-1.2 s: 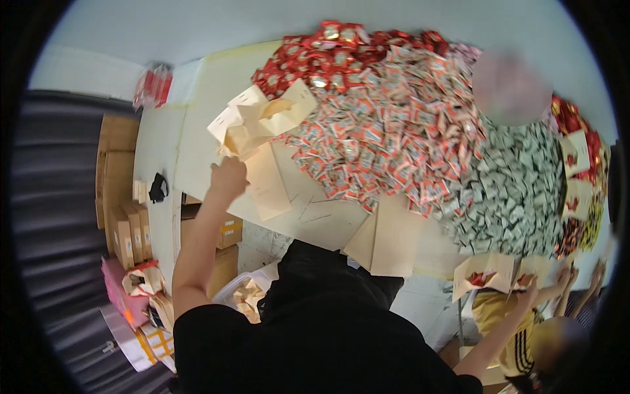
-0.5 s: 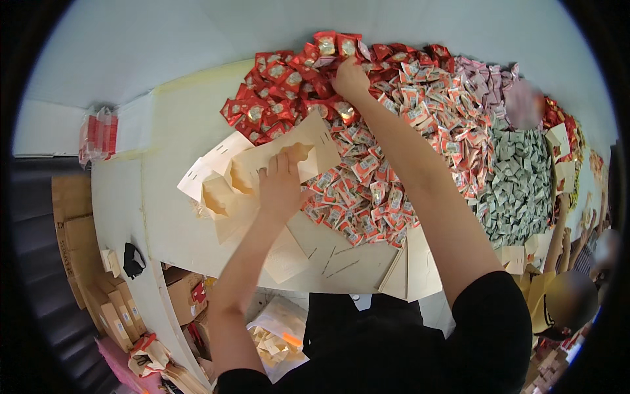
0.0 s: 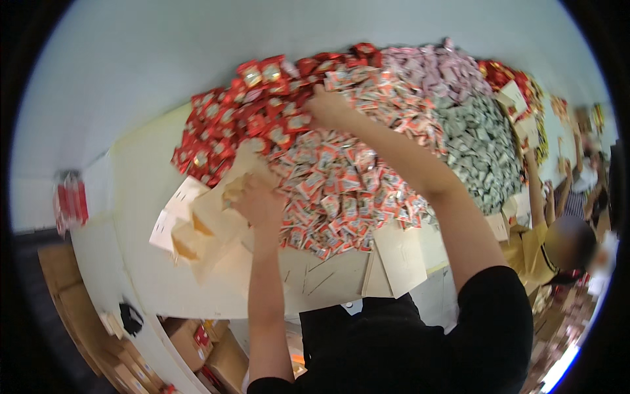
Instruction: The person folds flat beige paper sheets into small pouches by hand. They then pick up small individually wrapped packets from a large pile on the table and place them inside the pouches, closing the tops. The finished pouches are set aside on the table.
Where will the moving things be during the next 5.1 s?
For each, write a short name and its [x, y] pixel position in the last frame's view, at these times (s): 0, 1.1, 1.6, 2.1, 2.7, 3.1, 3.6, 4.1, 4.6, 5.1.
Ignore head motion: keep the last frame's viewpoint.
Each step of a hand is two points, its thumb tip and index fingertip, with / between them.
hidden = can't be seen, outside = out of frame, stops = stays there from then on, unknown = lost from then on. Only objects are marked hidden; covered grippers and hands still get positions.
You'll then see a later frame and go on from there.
beige paper pouch: [236, 187] [329, 194] [421, 164] [443, 158] [454, 157] [472, 166] [474, 198] [514, 219] [514, 211] [514, 211]
handful of assorted wrapped packets: [313, 104] [488, 103] [518, 132] [462, 178] [490, 183] [504, 189] [500, 215] [517, 225] hidden hidden
left hand: [271, 191]/[248, 180] [351, 239]/[361, 216] [424, 225]/[436, 210] [449, 223]/[458, 210] [452, 219]/[461, 209] [461, 226]/[471, 219] [467, 250]/[478, 243] [313, 257]/[313, 236] [234, 204]/[205, 209] [215, 246]/[208, 223]
right hand: [313, 127]/[308, 112] [471, 105]/[470, 86] [493, 116]/[490, 110] [447, 180]/[444, 169] [470, 182]/[475, 160] [489, 183]/[516, 158] [476, 213]/[496, 182] [514, 220]/[514, 214] [519, 170]/[520, 163] [278, 133]/[284, 109]

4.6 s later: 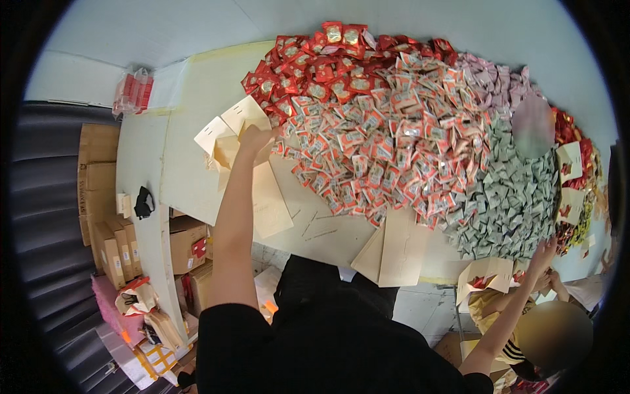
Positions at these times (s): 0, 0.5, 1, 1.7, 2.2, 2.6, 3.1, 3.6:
beige paper pouch: [247, 121] [241, 121] [239, 125] [281, 135] [323, 132] [362, 158] [447, 171] [472, 189]
handful of assorted wrapped packets: hidden [355, 75] [343, 94] [518, 130] [539, 119] [517, 151] [533, 164] [465, 197]
left hand: [282, 132]/[256, 128] [250, 161]/[253, 140] [248, 162]/[249, 138] [291, 180]/[290, 159] [320, 184]/[322, 163] [348, 209]/[360, 184] [422, 212]/[439, 194] [442, 218]/[458, 210]
right hand: [548, 236]/[552, 231] [346, 90]/[359, 73] [339, 105]/[349, 100] [519, 109]/[518, 112] [536, 116]/[536, 117] [514, 156]/[511, 143] [534, 142]/[536, 140] [466, 206]/[467, 173]

